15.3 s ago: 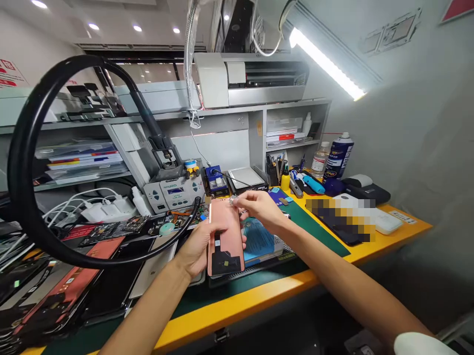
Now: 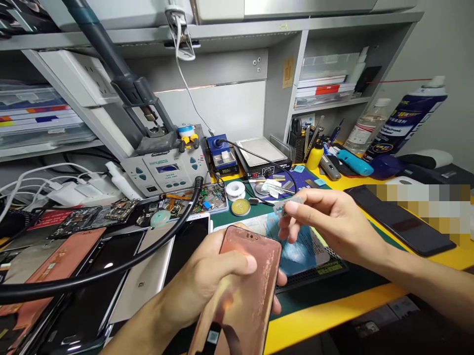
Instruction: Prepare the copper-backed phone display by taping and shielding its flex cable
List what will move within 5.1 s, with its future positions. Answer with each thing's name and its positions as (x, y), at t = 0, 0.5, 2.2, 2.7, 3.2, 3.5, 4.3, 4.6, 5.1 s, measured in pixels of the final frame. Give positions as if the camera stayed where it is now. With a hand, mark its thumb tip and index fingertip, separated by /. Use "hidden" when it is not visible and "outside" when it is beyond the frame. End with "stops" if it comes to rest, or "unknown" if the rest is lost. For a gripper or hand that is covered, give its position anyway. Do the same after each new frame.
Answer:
copper-backed phone display: (238, 304) (245, 310) (254, 294) (255, 297) (255, 296) (257, 295) stops
steel razor blade: (287, 205) (256, 211) (262, 225) (261, 226) (262, 225) stops
left hand: (261, 263)/(277, 260) (274, 281)/(290, 288) (272, 280)/(267, 288) (275, 290)/(278, 295) (271, 282)/(279, 290) (273, 278)/(275, 280) (269, 259)/(267, 281) stops
right hand: (285, 207)/(292, 226) (254, 212)/(262, 226) (263, 226)/(266, 242) (262, 227)/(265, 244) (261, 226)/(265, 242) (261, 221)/(272, 240) (263, 222)/(272, 240) stops

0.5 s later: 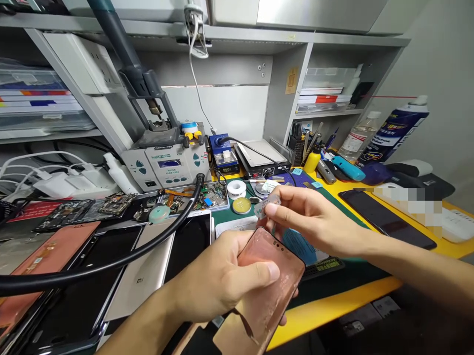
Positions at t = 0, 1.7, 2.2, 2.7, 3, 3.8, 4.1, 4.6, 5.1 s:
copper-backed phone display: (256, 301) (264, 285) (264, 288) (265, 288) stops
steel razor blade: (267, 205) (271, 220) stops
left hand: (284, 272)/(299, 279) (282, 272)/(277, 279) (284, 281)/(287, 286) (280, 274)/(287, 281) (281, 270)/(283, 273) (277, 252)/(276, 273) (276, 252)/(273, 274) (275, 253)/(275, 276) (278, 255)/(275, 280)
right hand: (266, 206)/(272, 221) (272, 220)/(274, 236) (271, 221)/(273, 238) (270, 220)/(273, 237) (270, 216)/(280, 235) (271, 217)/(279, 235) (271, 219)/(279, 237) (270, 220)/(277, 238) (269, 221)/(275, 237)

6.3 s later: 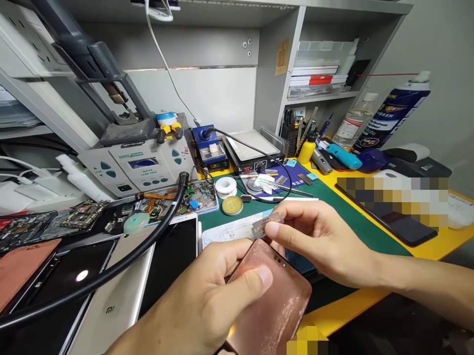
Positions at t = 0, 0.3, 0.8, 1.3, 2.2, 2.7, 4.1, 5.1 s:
copper-backed phone display: (263, 312) (263, 308) (264, 304) (268, 303) stops
left hand: (273, 265)/(270, 289) (280, 268)/(279, 285) (276, 258)/(288, 255) (277, 259)/(281, 268) (277, 261)/(275, 262) (278, 261)/(275, 256) (283, 265)/(262, 280) (276, 261)/(260, 283)
right hand: (263, 226)/(275, 245) (262, 226)/(279, 248) (265, 224)/(282, 247) (267, 223)/(282, 246) (269, 225)/(280, 248) (269, 225)/(282, 248) (272, 226)/(279, 247) (273, 229)/(283, 248)

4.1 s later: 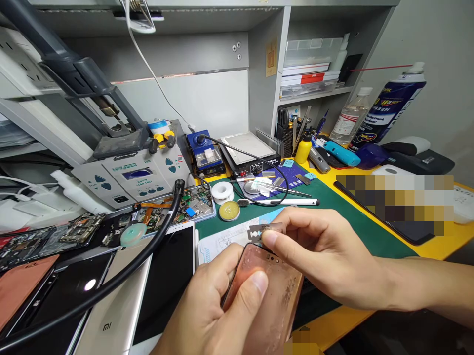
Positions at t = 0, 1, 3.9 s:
copper-backed phone display: (261, 317) (262, 318) (263, 328)
steel razor blade: (265, 233) (265, 234) (276, 212)
right hand: (264, 235)/(273, 256) (265, 238)/(276, 258) (272, 221)/(275, 240)

